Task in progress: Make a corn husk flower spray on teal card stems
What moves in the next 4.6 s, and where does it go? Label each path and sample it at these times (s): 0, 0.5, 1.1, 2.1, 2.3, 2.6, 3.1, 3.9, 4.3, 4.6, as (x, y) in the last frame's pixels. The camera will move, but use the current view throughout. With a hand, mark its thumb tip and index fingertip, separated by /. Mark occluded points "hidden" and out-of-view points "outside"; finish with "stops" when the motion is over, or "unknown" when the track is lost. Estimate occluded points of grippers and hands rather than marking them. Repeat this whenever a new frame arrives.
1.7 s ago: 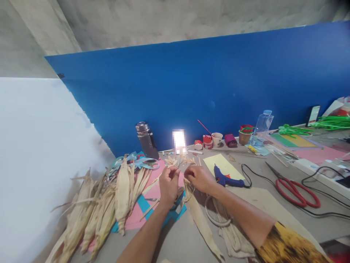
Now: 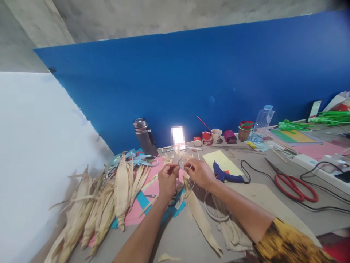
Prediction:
corn husk flower on a teal stem: (178, 156) (182, 158) (181, 158) (176, 155) (174, 155) (173, 154) (168, 155) stops
left hand: (179, 167)/(178, 167) (182, 168)/(181, 169) (181, 168)/(180, 168) (180, 166)/(178, 168) (179, 165)/(177, 168) (178, 165)/(176, 168) (174, 164)/(172, 167) (173, 163)/(171, 167) (172, 163)/(170, 167) (175, 163)/(172, 168)
right hand: (187, 168)/(185, 170) (184, 171)/(183, 171) (184, 171)/(183, 171) (185, 173)/(185, 175) (185, 172)/(184, 174) (186, 170)/(185, 171) (181, 179)/(183, 181) (179, 181)/(183, 185) (189, 165)/(187, 166) (188, 164)/(188, 167)

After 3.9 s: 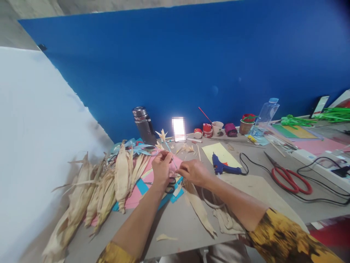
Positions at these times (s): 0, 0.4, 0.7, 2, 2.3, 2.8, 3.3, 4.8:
corn husk flower on a teal stem: (166, 144) (165, 143) (168, 143) (181, 148) (180, 145) (167, 142) (167, 141) (177, 147)
left hand: (172, 153)/(170, 156) (171, 152)/(169, 157) (174, 152)/(171, 157) (183, 158)/(180, 157) (183, 158)/(180, 158) (168, 152)/(167, 152) (168, 153)/(167, 154) (180, 157)/(178, 158)
right hand: (178, 170)/(182, 174) (188, 155)/(186, 156) (187, 154)/(187, 157) (186, 160)/(184, 162) (185, 160)/(184, 162) (186, 157)/(184, 158) (186, 162)/(184, 164) (183, 162)/(184, 165)

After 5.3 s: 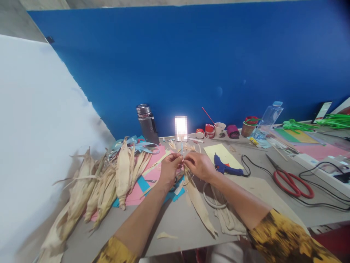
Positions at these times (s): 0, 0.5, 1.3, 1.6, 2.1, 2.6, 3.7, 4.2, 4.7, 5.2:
corn husk flower on a teal stem: (182, 146) (183, 146) (183, 147) (181, 147) (177, 149) (177, 150) (177, 151) (179, 153) stops
left hand: (185, 157)/(182, 158) (185, 158)/(183, 159) (185, 158)/(182, 159) (183, 158)/(182, 159) (180, 159)/(177, 159) (180, 161)/(177, 160) (181, 163)/(178, 157) (178, 163)/(179, 162) (165, 150)/(166, 156) (153, 161)/(154, 166)

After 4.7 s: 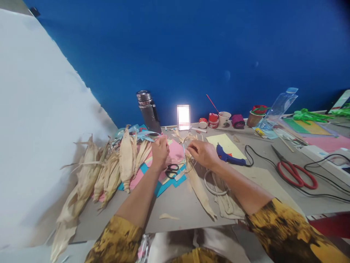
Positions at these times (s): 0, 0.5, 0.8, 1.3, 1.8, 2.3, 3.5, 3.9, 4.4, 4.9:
corn husk flower on a teal stem: (182, 143) (183, 142) (182, 142) (179, 144) (179, 144) (183, 143) (183, 167) (185, 162) (185, 161) (187, 158)
pink card sheet with pale yellow edges: (170, 156) (170, 156) (170, 156) (161, 157) (162, 157) (165, 157) (125, 123) (91, 117) (131, 131) (131, 131)
large teal card sheet: (165, 182) (165, 182) (165, 182) (165, 182) (165, 182) (165, 182) (165, 182) (165, 182) (165, 182) (164, 167)
left hand: (166, 139)/(168, 145) (155, 149)/(156, 153) (154, 151)/(157, 153) (153, 154)/(151, 157) (153, 158)/(151, 158) (157, 153)/(155, 155) (103, 118)/(104, 121) (85, 119)/(83, 113) (88, 123)/(92, 120) (170, 185)/(174, 182)
right hand: (190, 148)/(190, 150) (192, 146)/(193, 149) (192, 147)/(193, 149) (192, 147)/(192, 150) (191, 149)/(192, 151) (191, 150)/(192, 152) (186, 160)/(185, 161) (187, 153)/(187, 154) (188, 152)/(189, 154) (189, 150)/(190, 152)

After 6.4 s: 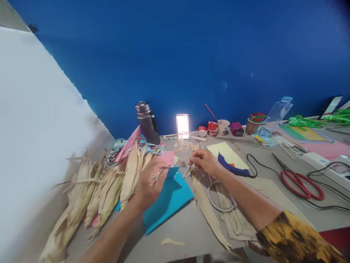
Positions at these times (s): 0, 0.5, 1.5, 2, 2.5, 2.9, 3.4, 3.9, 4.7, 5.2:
corn husk flower on a teal stem: (190, 161) (187, 159) (188, 162) (189, 160) (198, 147) (183, 172) (177, 163) (200, 139) (196, 144) (193, 146)
teal card strip: (171, 174) (175, 179) (173, 189) (179, 186) (173, 156) (173, 162) (171, 164) (183, 173) (183, 189) (180, 196)
left hand: (165, 169)/(169, 168) (173, 178)/(176, 178) (161, 186)/(164, 171) (160, 186)/(162, 175) (151, 166)/(153, 167) (173, 158)/(170, 157) (177, 167)/(176, 162) (187, 175)/(189, 167) (188, 174)/(191, 174) (187, 174)/(188, 177)
right hand: (189, 159)/(191, 161) (182, 178)/(182, 177) (186, 196)/(189, 196) (197, 184)/(201, 183) (194, 152)/(195, 154) (182, 174)/(182, 178) (179, 179)/(178, 177) (196, 148)/(196, 147) (190, 155)/(194, 158) (190, 158)/(193, 161)

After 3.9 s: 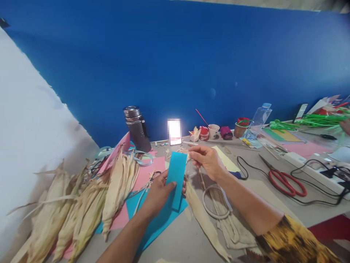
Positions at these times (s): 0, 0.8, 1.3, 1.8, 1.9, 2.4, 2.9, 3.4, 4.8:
corn husk flower on a teal stem: (192, 144) (188, 149) (185, 151) (186, 152) (186, 152) (182, 158) (182, 161) (183, 162) (184, 167)
teal card strip: (176, 180) (177, 198) (173, 207) (173, 208) (173, 209) (171, 203) (170, 202) (169, 201) (162, 192)
left hand: (181, 183)/(182, 174) (181, 182)/(184, 181) (181, 181)/(181, 184) (180, 181)/(180, 183) (181, 182)/(181, 184) (175, 177)/(174, 179) (174, 178)/(173, 177) (173, 178)/(171, 178) (167, 171)/(163, 171)
right hand: (189, 153)/(189, 152) (183, 161)/(187, 163) (183, 164)/(187, 167) (182, 164)/(186, 167) (182, 164)/(186, 166) (180, 168)/(185, 171) (180, 169)/(184, 173) (180, 174)/(185, 178) (230, 182)/(230, 186)

